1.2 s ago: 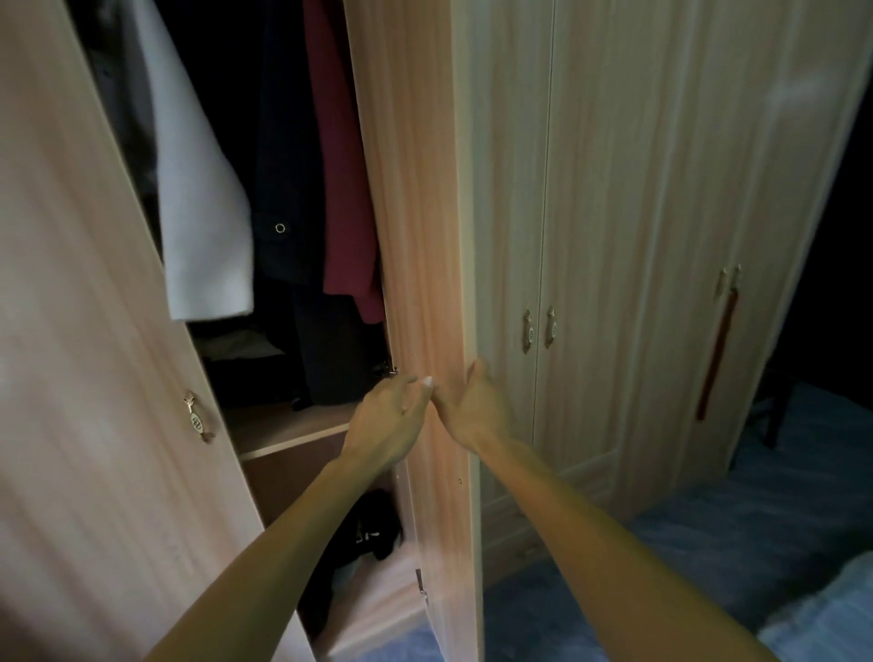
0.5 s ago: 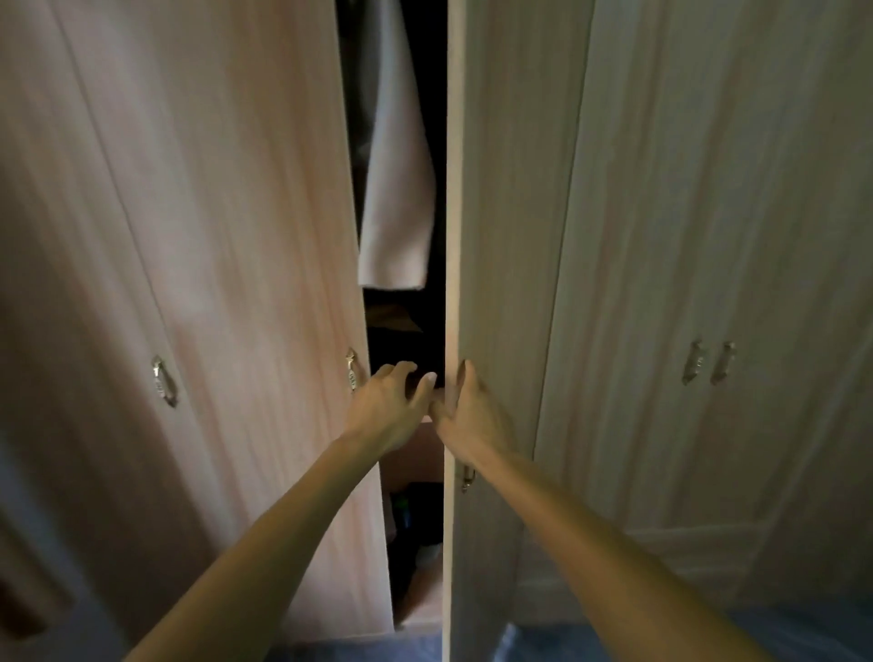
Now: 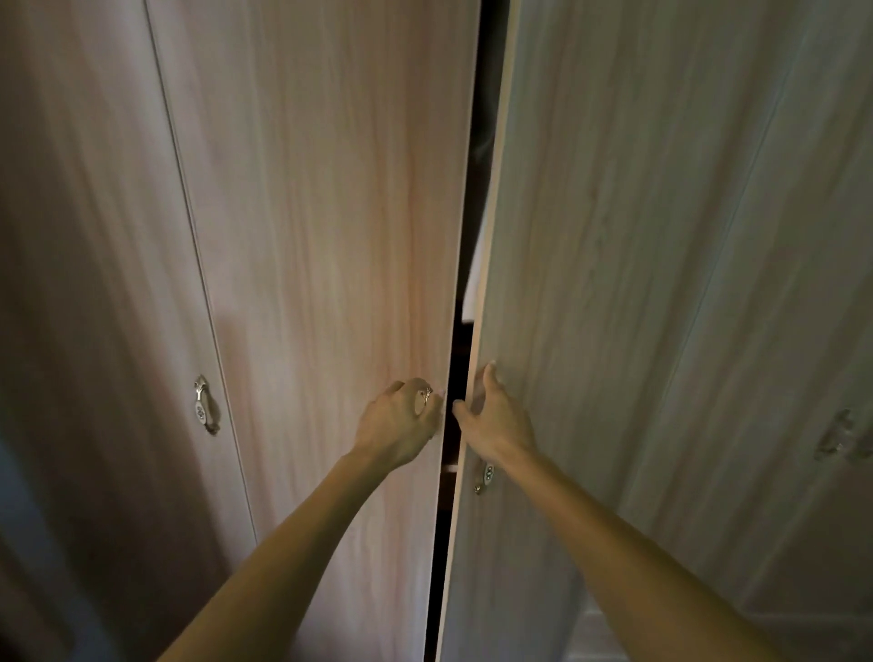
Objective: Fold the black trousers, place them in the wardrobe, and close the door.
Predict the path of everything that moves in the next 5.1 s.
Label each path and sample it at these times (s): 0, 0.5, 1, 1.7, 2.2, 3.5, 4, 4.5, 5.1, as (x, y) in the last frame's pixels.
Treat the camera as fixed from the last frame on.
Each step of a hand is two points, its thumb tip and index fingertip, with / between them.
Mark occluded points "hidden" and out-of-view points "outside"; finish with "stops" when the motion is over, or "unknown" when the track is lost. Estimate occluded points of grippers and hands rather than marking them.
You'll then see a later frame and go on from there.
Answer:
light wood wardrobe door: (597, 307) (574, 290) (584, 291) (586, 286) (589, 288) (584, 279) (576, 308) (572, 310) (585, 293)
white long-sleeved coat: (475, 273) (475, 273) (475, 273) (456, 242) (463, 244) (463, 259) (456, 281) (453, 277) (463, 257)
left hand: (437, 388)/(425, 385) (424, 358)/(414, 358) (444, 331)/(437, 311) (461, 291)/(468, 283) (456, 301)/(473, 301) (448, 325)/(452, 287) (438, 350)/(450, 305) (438, 346)/(450, 301) (451, 330)/(453, 317)
right hand: (456, 392)/(494, 354) (440, 353)/(472, 328) (449, 365)/(475, 332) (455, 352)/(475, 321) (465, 346)/(480, 327) (468, 352)/(473, 322) (472, 425)/(474, 404) (469, 414)/(473, 401) (471, 418)/(477, 429)

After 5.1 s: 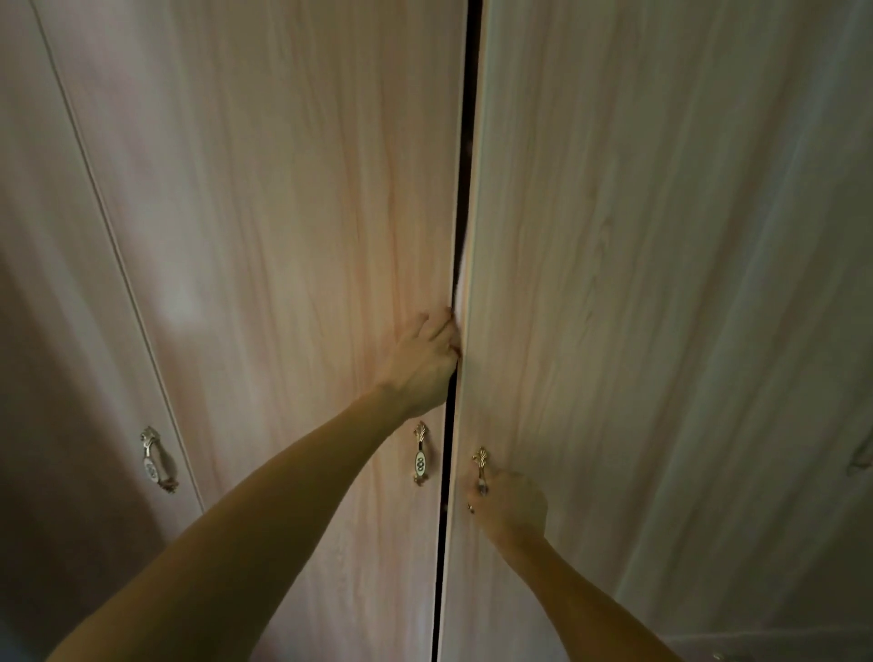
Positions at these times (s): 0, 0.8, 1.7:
left hand: (447, 364)/(448, 346) (423, 350)/(444, 318) (409, 395)/(400, 356)
right hand: (474, 463)/(482, 472) (470, 461)/(475, 453) (475, 434)/(478, 455)

